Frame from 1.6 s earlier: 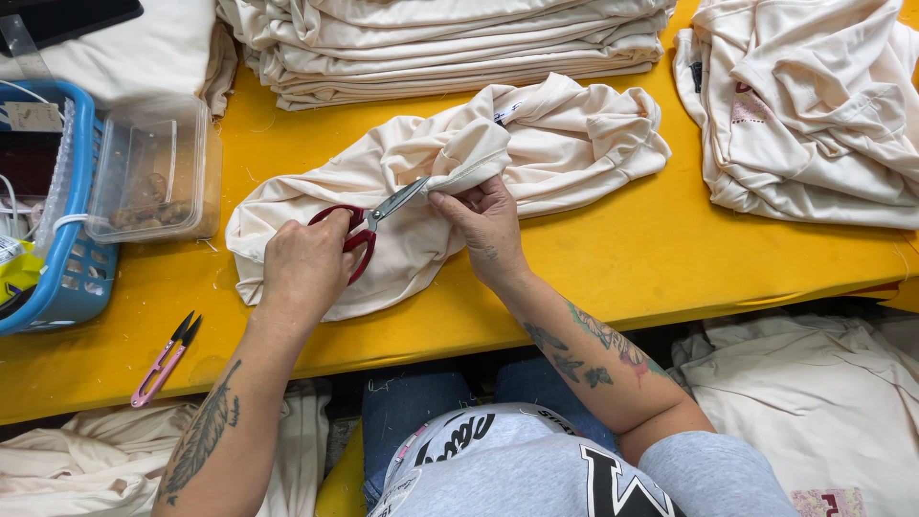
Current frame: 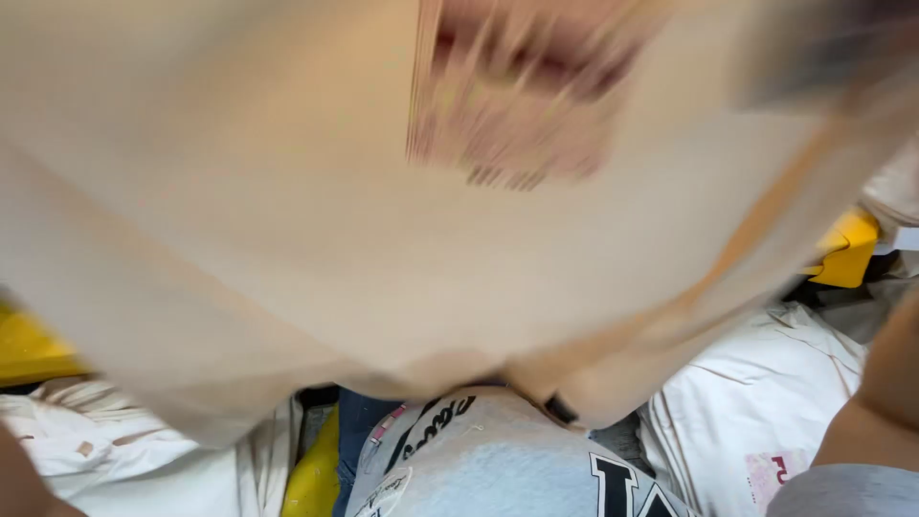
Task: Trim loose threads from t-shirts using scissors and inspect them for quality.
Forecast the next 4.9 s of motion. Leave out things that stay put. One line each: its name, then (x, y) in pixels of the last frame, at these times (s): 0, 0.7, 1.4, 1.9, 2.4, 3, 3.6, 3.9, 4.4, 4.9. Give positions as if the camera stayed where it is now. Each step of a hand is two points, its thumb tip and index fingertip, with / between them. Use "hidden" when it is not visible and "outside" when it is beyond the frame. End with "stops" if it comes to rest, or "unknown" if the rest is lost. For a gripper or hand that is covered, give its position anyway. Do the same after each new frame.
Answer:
cream FUBU t-shirt: (445, 215) (427, 246) (433, 252) (433, 250) (438, 246) (426, 240) (431, 248) (422, 247) (407, 259) (407, 258)
pink thread snips: (146, 327) (146, 327) (146, 327) (146, 327) (146, 327) (146, 327) (146, 327) (146, 327) (146, 327) (163, 257)
left hand: (70, 93)/(64, 103) (398, 138)/(400, 129) (360, 126)/(369, 122) (365, 137)/(375, 129) (369, 139)/(379, 127) (503, 174)/(505, 171) (477, 172)/(479, 174) (498, 190)/(493, 186) (233, 180)/(228, 171) (171, 253)/(174, 251)
right hand: (719, 105)/(752, 62) (504, 138)/(512, 102) (530, 134)/(536, 116) (524, 145)/(531, 139) (540, 173)/(528, 163) (519, 187)/(503, 171) (507, 192)/(497, 183) (501, 183)/(499, 185) (492, 199)/(489, 194) (477, 195)/(476, 195)

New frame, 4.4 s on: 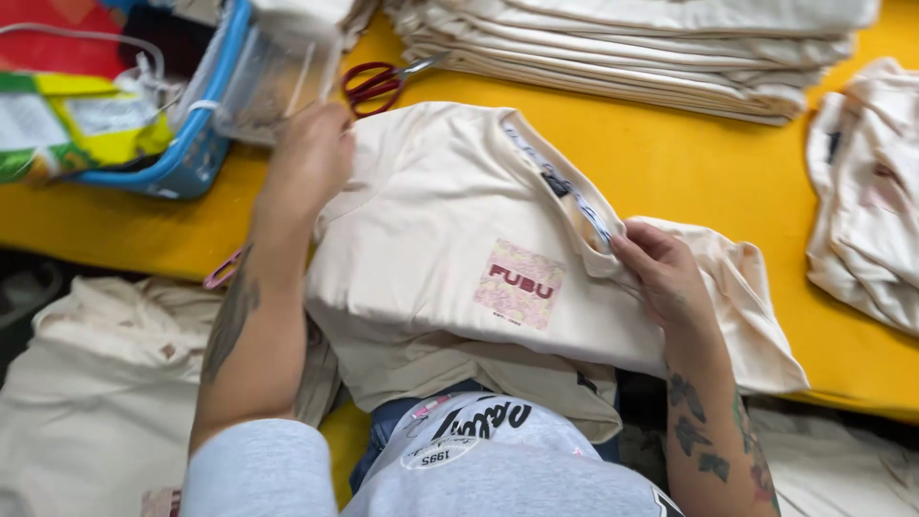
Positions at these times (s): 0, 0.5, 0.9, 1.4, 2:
cream FUBU t-shirt: (495, 270) (497, 271) (527, 269) (537, 271) (503, 269)
pink thread snips: (227, 267) (271, 202) (567, 229) (574, 230) (270, 190)
left hand: (350, 139)/(348, 129) (278, 198)/(281, 197) (570, 241)/(581, 210) (573, 237)/(583, 217) (284, 198)/(255, 158)
right hand: (609, 238)/(606, 229) (594, 228)/(592, 226) (597, 232)/(591, 227) (596, 229)/(587, 229) (694, 298)/(727, 276)

